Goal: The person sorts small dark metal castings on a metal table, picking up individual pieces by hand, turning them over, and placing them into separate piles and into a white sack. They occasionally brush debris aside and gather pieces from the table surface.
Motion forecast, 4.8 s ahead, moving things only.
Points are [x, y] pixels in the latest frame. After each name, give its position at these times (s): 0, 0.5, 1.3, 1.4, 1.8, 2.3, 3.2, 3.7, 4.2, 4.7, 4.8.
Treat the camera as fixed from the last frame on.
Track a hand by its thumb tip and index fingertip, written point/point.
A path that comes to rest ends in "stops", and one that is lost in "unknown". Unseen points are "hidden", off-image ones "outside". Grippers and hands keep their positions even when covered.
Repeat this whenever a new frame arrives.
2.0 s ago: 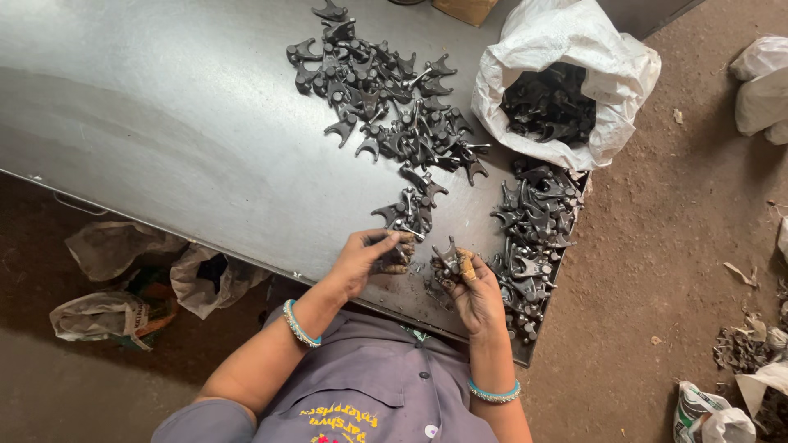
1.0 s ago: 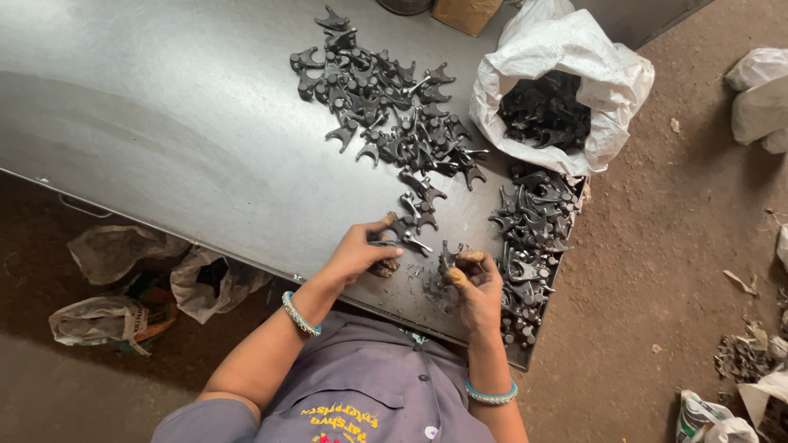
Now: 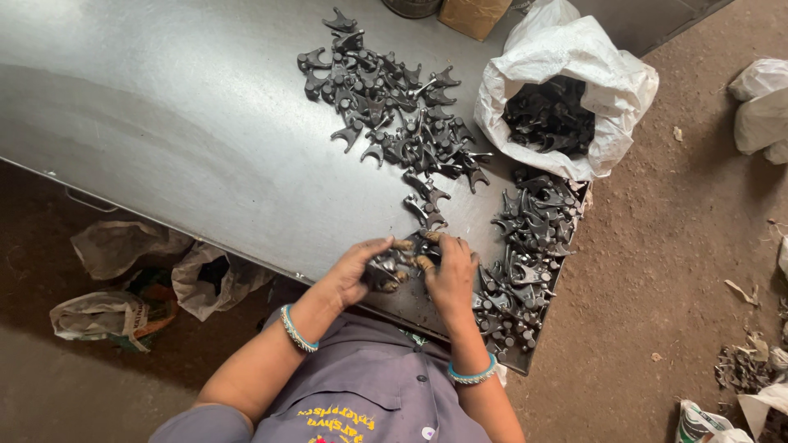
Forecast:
handful of dark metal castings: [384, 269] [391, 265] [398, 308] [388, 305] [400, 288] [394, 255] hidden hidden hidden hidden hidden
dark forked metal casting: [426, 250] [425, 263] [440, 280] [430, 277] [438, 259] hidden hidden hidden hidden hidden hidden
dark forked metal casting: hidden hidden hidden hidden hidden hidden [462, 242] [489, 262] hidden hidden hidden
heap of dark metal castings: [371, 100] [371, 100] [371, 100] [371, 100] [371, 100] [371, 100] [393, 96] [415, 115] [426, 230] [418, 223] [418, 223]
left hand: [388, 239]/[405, 247] [401, 240]/[407, 239] [420, 292]/[419, 298] [411, 282]/[414, 289] [417, 256]/[424, 272] [396, 221]/[413, 232] [406, 40]/[389, 4] [423, 80]/[409, 64] [406, 197]/[387, 182] [338, 86]/[314, 42] [343, 89]/[328, 55]
right hand: [423, 259]/[435, 239] [419, 280]/[429, 253] [453, 282]/[453, 260] [445, 278]/[445, 254] [448, 265]/[447, 251] [432, 259]/[420, 233] [454, 252]/[487, 226] [482, 271]/[501, 255] [522, 332]/[538, 329] [495, 307]/[508, 301] [463, 291]/[479, 275]

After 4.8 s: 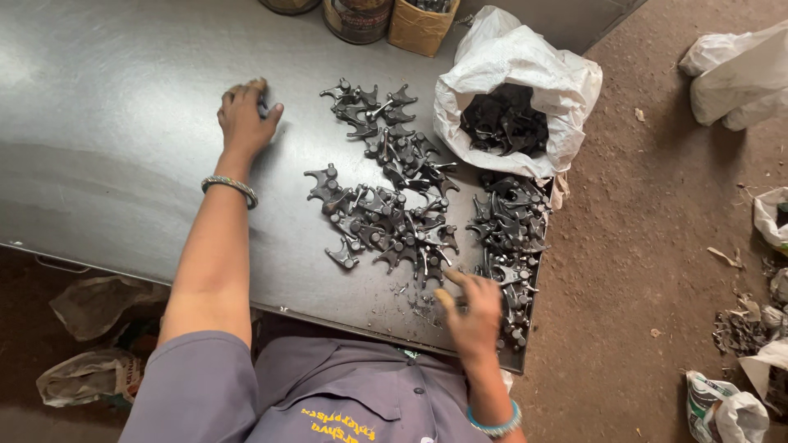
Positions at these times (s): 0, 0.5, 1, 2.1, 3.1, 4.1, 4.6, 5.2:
dark forked metal casting: [261, 103] [299, 223] [290, 228] stops
handful of dark metal castings: hidden hidden hidden hidden [338, 268] [354, 293] [345, 282] [363, 293]
left hand: [288, 100]/[267, 67] [315, 225]/[301, 201] [398, 287]/[398, 279] [353, 281]/[324, 241] [361, 270]/[358, 262] [348, 258]/[373, 276] [351, 259]/[364, 256] [354, 259]/[381, 271]
right hand: [436, 289]/[450, 271] [407, 291]/[417, 277] [433, 297]/[436, 275] [407, 265]/[430, 238] [385, 309]/[401, 283] [396, 303]/[408, 279] [391, 280]/[411, 262] [397, 278]/[401, 257]

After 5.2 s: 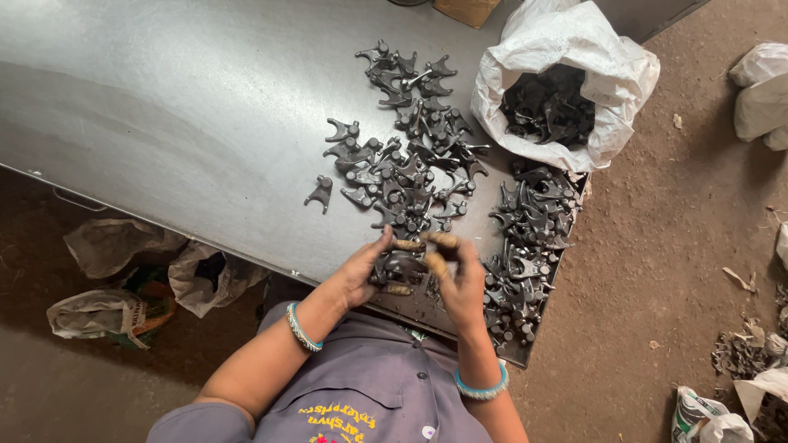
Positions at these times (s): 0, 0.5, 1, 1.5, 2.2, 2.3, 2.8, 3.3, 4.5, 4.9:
handful of dark metal castings: [395, 267] [380, 254] [393, 265] [374, 255] [379, 258] [382, 261] [398, 260] [548, 111] hidden hidden
dark forked metal casting: hidden [456, 264] [434, 257] hidden hidden hidden hidden hidden hidden hidden
dark forked metal casting: hidden hidden hidden [426, 244] [443, 262] [446, 259] [476, 263] [577, 210] hidden hidden
dark forked metal casting: hidden hidden hidden hidden hidden hidden hidden hidden [438, 260] [456, 261]
left hand: [391, 232]/[415, 248] [376, 223]/[394, 233] [387, 231]/[410, 243] [365, 220]/[387, 236] [377, 226]/[391, 236] [382, 231]/[399, 239] [400, 226]/[422, 233] [571, 61]/[552, 69] [448, 210]/[470, 203] [437, 261]/[437, 236]
right hand: [433, 256]/[439, 236] [439, 264]/[452, 254] [450, 258]/[445, 252] [427, 256]/[429, 231] [459, 272]/[462, 257] [466, 269]/[461, 257] [488, 277]/[487, 262] [566, 217]/[584, 210] [435, 274]/[448, 265] [473, 269]/[469, 257]

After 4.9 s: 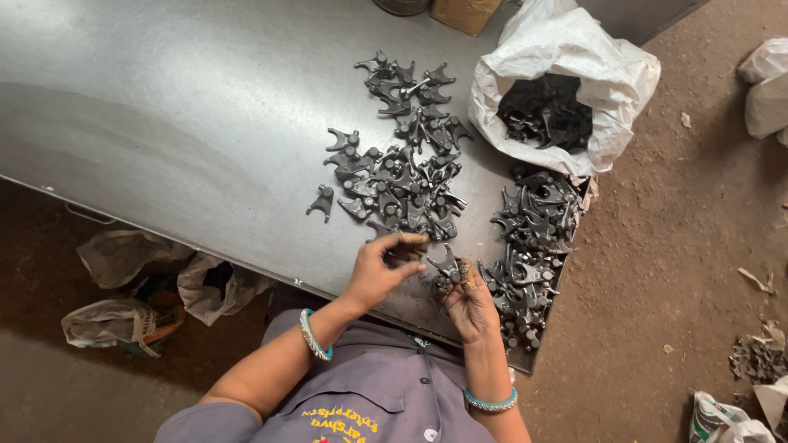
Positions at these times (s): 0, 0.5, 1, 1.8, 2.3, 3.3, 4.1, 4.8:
handful of dark metal castings: hidden hidden [361, 253] [382, 260] [363, 262] [379, 269] [381, 282] [386, 276]
dark forked metal casting: hidden hidden hidden hidden hidden hidden [437, 276] [433, 258]
left hand: [423, 266]/[424, 240] [385, 233]/[386, 232] [372, 221]/[376, 224] [381, 229]/[399, 237] [383, 256]/[383, 249] [383, 230]/[402, 249] [402, 266]/[414, 251] [397, 238]/[413, 251]
right hand: [464, 273]/[461, 261] [430, 248]/[441, 235] [440, 271]/[459, 252] [430, 260]/[427, 248] [423, 261]/[439, 245] [428, 268]/[419, 258] [453, 275]/[453, 258] [449, 255]/[435, 246]

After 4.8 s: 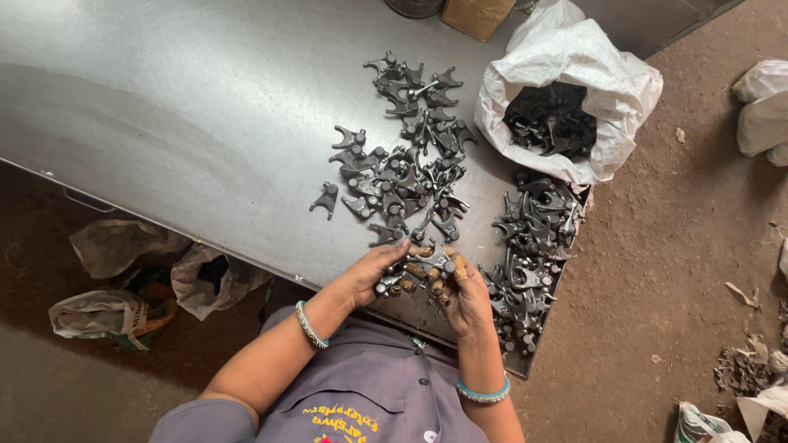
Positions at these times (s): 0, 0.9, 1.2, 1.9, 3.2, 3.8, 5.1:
handful of dark metal castings: [394, 278] [437, 237] [553, 119] hidden hidden hidden hidden
dark forked metal casting: [440, 262] [605, 200] hidden hidden hidden hidden hidden
dark forked metal casting: hidden hidden hidden [426, 247] [412, 264] [372, 235] hidden
left hand: [407, 241]/[422, 254] [452, 193]/[472, 222] [563, 52]/[553, 73] [399, 221]/[401, 195] [412, 247]/[422, 245] [366, 208]/[379, 204] [397, 231]/[399, 226]
right hand: [456, 259]/[443, 250] [589, 190]/[609, 190] [604, 175]/[606, 176] [428, 270]/[436, 243] [418, 281]/[439, 258] [415, 227]/[432, 200] [415, 267]/[428, 236]

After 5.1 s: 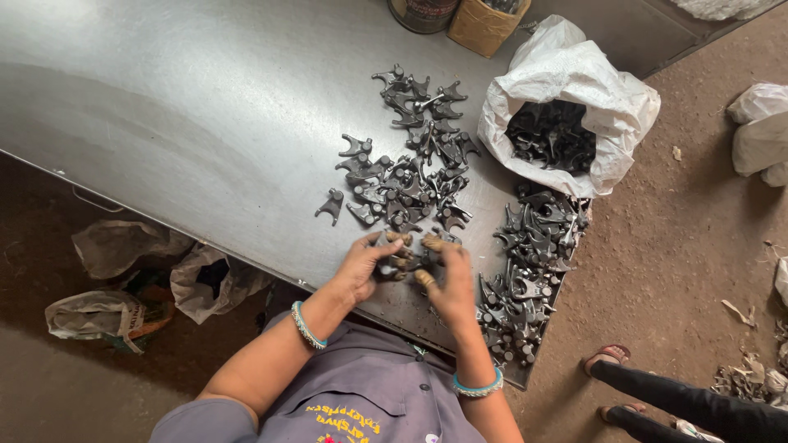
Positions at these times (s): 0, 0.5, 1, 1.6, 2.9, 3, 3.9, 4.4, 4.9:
handful of dark metal castings: [394, 261] [386, 254] [390, 270] [386, 277] hidden hidden hidden hidden hidden
dark forked metal casting: [430, 260] [445, 268] [448, 278] hidden hidden hidden hidden hidden hidden
left hand: [400, 238]/[402, 234] [400, 246]/[401, 220] [408, 249]/[405, 246] [409, 232]/[422, 253] [438, 185]/[442, 150] [370, 184]/[369, 142] [381, 242]/[363, 169] [392, 217]/[364, 167] [428, 217]/[402, 185]
right hand: [417, 274]/[430, 244] [438, 273]/[455, 260] [466, 272]/[461, 258] [421, 270]/[436, 262] [418, 261]/[428, 241] [417, 264]/[429, 243] [417, 272]/[426, 250] [420, 267]/[425, 248] [412, 238]/[395, 217]

